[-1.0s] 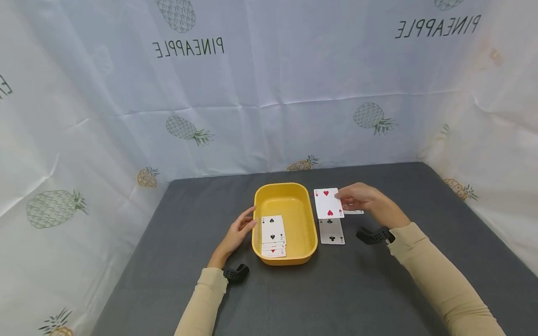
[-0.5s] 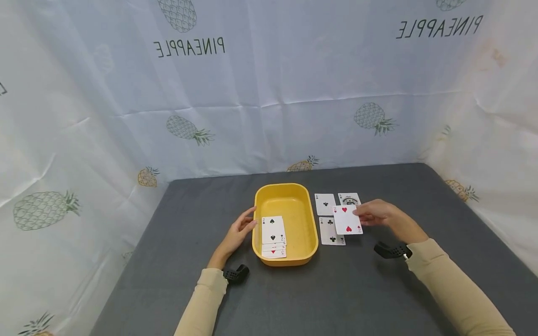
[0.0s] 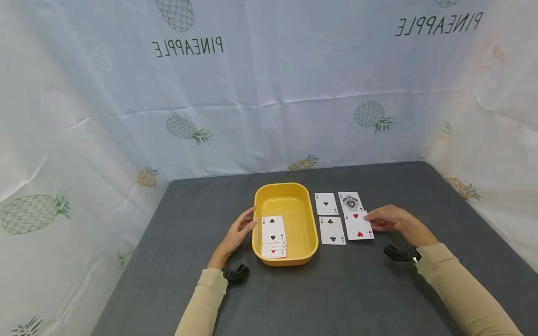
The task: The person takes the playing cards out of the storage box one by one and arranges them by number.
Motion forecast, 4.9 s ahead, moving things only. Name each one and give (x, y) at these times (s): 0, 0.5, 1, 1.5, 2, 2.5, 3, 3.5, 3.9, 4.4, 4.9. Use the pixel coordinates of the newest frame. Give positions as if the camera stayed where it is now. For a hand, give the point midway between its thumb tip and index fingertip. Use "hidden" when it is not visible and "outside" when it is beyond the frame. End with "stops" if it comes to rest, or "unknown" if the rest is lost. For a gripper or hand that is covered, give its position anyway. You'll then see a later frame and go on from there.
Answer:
right hand: (367, 220) (367, 224) (369, 226) (370, 222) (340, 215) (306, 213) (284, 214) (279, 216) stops

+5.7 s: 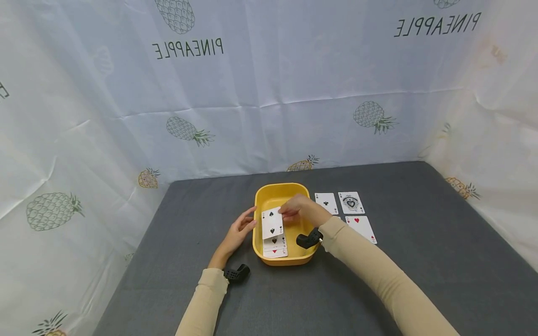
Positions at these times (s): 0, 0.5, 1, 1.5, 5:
two of spades card: (272, 222) (277, 216) (288, 210) hidden (391, 229)
right hand: (279, 214) (284, 205) (294, 200) unknown

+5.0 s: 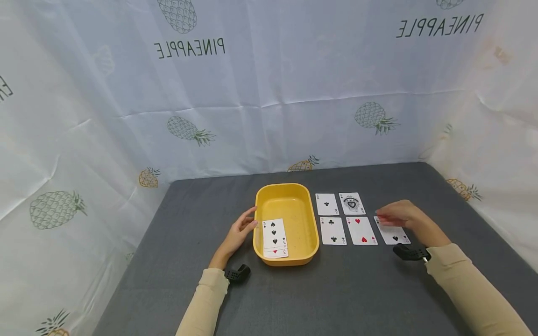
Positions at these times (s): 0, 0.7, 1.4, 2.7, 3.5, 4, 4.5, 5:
three of spades card: (274, 233) (274, 233) (274, 233) (271, 233) (274, 217) (285, 211) (315, 214) (332, 231)

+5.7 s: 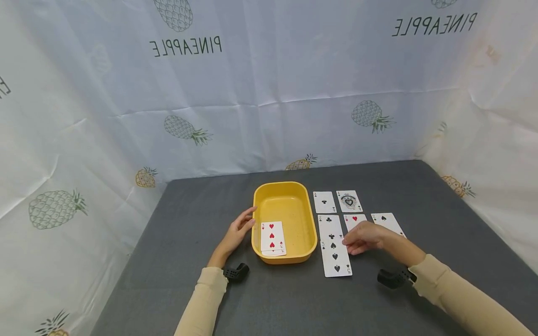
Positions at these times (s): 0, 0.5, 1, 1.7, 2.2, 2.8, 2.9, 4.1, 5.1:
three of hearts card: (272, 236) (272, 236) (272, 236) (272, 236) (272, 236) (272, 236) (272, 236) (268, 238) (268, 224)
right hand: (344, 248) (346, 252) (348, 254) (330, 233) (297, 220) (278, 218) (279, 218) (277, 226) (276, 211)

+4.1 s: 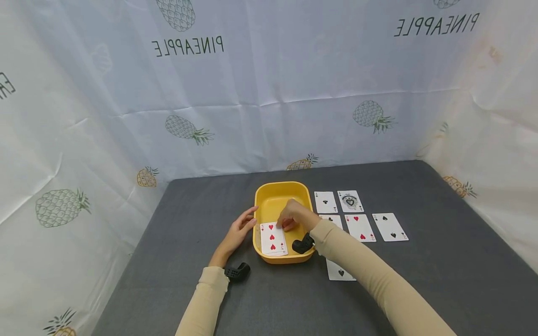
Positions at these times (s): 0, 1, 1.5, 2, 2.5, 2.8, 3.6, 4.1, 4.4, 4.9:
three of hearts card: (272, 237) (272, 222) (280, 210) (300, 207) (327, 209) (341, 217) (369, 240) (377, 255) stops
right hand: (278, 226) (277, 211) (289, 200) (309, 197) (335, 200) (348, 208) (373, 232) (378, 250) stops

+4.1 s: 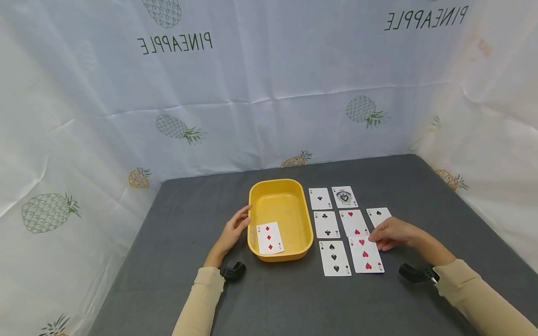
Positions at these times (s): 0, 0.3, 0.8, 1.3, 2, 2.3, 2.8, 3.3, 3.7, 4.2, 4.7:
right hand: (371, 245) (372, 246) (374, 246) (365, 232) (290, 217) (274, 228) (276, 229) (276, 227) (278, 223) (272, 227) (273, 230)

